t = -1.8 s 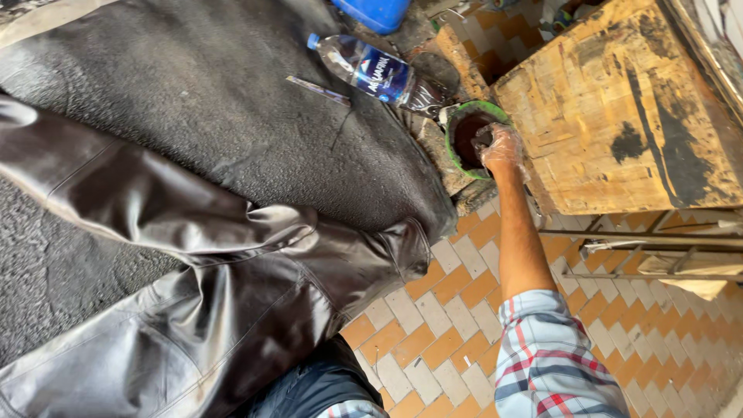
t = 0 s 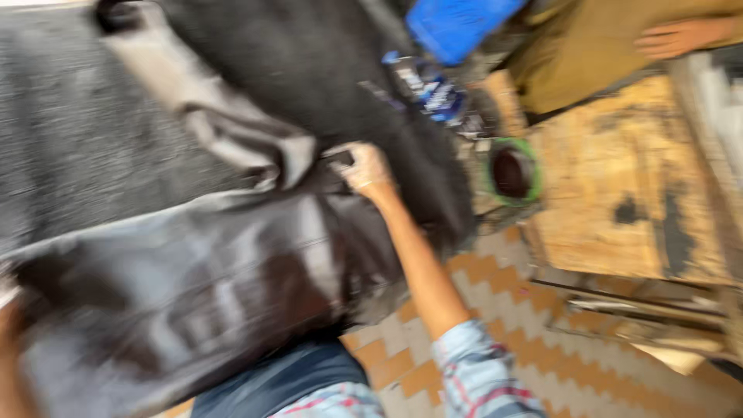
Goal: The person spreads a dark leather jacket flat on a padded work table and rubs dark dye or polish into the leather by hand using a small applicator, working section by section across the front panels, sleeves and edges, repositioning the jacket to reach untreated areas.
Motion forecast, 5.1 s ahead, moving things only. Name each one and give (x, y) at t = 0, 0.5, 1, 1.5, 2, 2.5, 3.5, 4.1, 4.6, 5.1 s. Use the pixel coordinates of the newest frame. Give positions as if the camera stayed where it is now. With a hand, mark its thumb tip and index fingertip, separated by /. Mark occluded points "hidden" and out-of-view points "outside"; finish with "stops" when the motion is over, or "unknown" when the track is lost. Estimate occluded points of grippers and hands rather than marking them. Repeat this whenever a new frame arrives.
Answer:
dark brown leather jacket: (238, 261) (227, 255) (253, 253) (281, 242) (271, 246) (279, 250) (288, 265) (284, 248) (280, 250) (251, 258)
small dark applicator sponge: hidden (511, 184) (527, 200) (197, 277) (269, 254) (276, 238) (250, 224) (272, 179) (251, 198) (170, 223)
left hand: (25, 253)/(41, 255) (20, 303)/(21, 303) (29, 295)/(22, 287) (35, 253)/(44, 260) (38, 256)/(36, 276) (47, 257)/(43, 275) (53, 263)/(45, 277) (56, 261)/(54, 272) (56, 262)/(52, 285) (52, 259)/(55, 273)
right hand: (337, 163)/(345, 147) (510, 179)/(517, 167) (509, 204)/(523, 196) (200, 282)/(201, 268) (278, 264)/(269, 251) (293, 243)/(284, 231) (268, 225)/(256, 219) (273, 185)/(260, 179) (248, 208)/(233, 196) (190, 218)/(172, 212)

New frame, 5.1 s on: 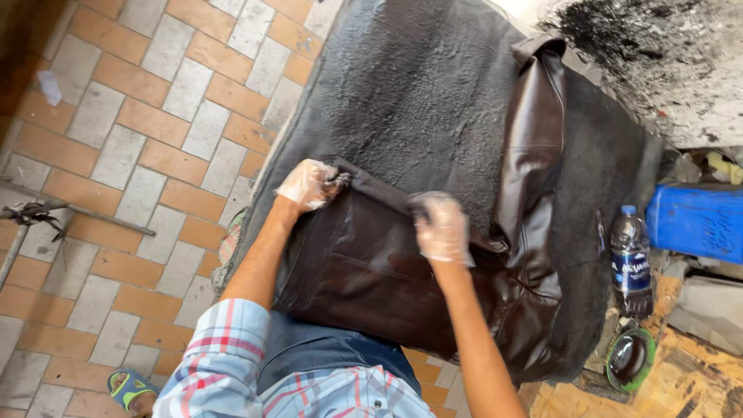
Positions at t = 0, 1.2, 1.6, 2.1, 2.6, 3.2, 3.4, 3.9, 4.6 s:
dark brown leather jacket: (424, 265) (424, 268) (423, 266) (422, 268) (442, 273) (442, 276) (442, 275) (444, 273) (441, 268)
small dark applicator sponge: (420, 209) (357, 152) (345, 159) (331, 209) (306, 247) (298, 304) (334, 254) (355, 226) (391, 220)
left hand: (349, 177)/(337, 183) (347, 127)/(351, 149) (338, 123)/(345, 143) (341, 122)/(343, 119) (335, 124)/(336, 127) (339, 127)/(339, 145) (336, 125)/(338, 146) (349, 150)/(347, 155) (340, 157)/(333, 160)
right hand: (436, 218)/(431, 206) (361, 160)/(360, 137) (344, 166)/(345, 145) (323, 213)/(322, 193) (295, 262)/(295, 246) (292, 304)/(297, 289) (326, 259)/(328, 246) (344, 235)/(350, 217) (397, 226)/(391, 221)

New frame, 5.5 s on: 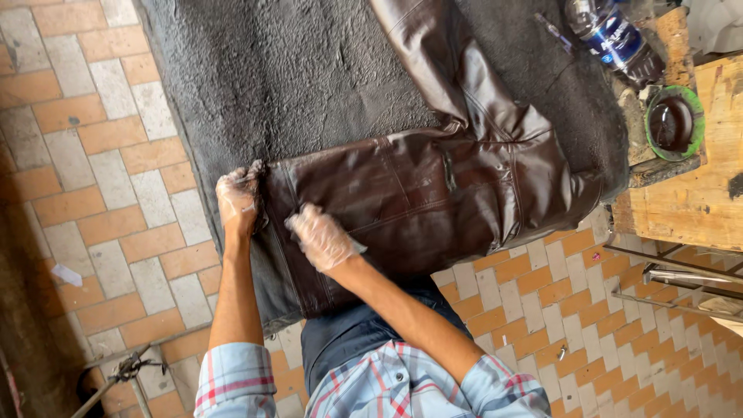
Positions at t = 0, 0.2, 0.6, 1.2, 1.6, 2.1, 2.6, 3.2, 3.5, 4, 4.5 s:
small dark applicator sponge: (297, 221) (384, 188) (373, 214) (346, 224) (482, 166) (506, 151) (448, 159) (428, 126) (415, 116) (359, 173) (365, 193)
left hand: (257, 161)/(249, 163) (252, 168)/(249, 162) (261, 156)/(254, 167) (281, 227)/(273, 216) (283, 229)/(276, 237) (276, 234)/(272, 233) (278, 233)/(266, 247) (279, 231)/(273, 239) (281, 234)/(277, 235) (282, 232)/(273, 240) (278, 230)/(268, 240)
right hand: (314, 223)/(303, 212) (385, 192)/(376, 184) (378, 221)/(363, 213) (363, 233)/(344, 225) (476, 180)/(473, 161) (495, 166)/(496, 153) (445, 170)/(438, 158) (435, 140)/(427, 125) (419, 134)/(410, 124) (387, 174)/(375, 168) (391, 191)/(382, 181)

